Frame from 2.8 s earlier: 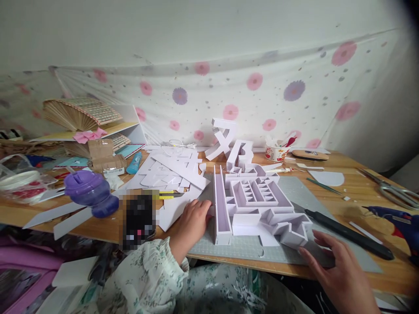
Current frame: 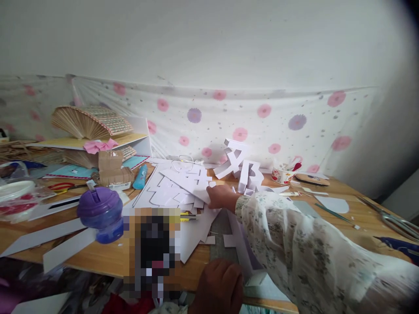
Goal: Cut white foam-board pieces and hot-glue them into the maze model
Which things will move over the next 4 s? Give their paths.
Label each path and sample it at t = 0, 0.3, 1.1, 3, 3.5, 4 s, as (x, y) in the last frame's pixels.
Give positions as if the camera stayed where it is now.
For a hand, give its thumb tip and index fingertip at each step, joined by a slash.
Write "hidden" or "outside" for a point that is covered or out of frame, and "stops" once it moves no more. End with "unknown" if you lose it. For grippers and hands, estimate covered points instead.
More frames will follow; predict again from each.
long white foam-board strip: hidden (204, 179) outside hidden outside hidden
white foam-board maze model: (245, 235) (245, 235) (245, 235) (245, 235) (278, 230) (276, 229)
left hand: (235, 277)/(242, 280) (233, 271)/(240, 272) outside/(268, 292) unknown

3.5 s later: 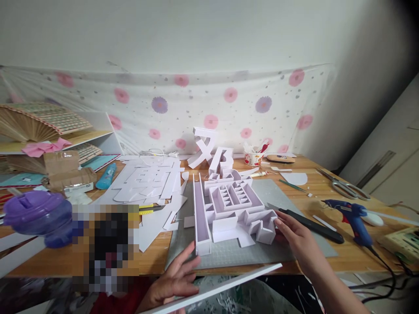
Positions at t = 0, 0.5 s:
right hand: (274, 218)/(268, 212) (294, 270)/(283, 243)

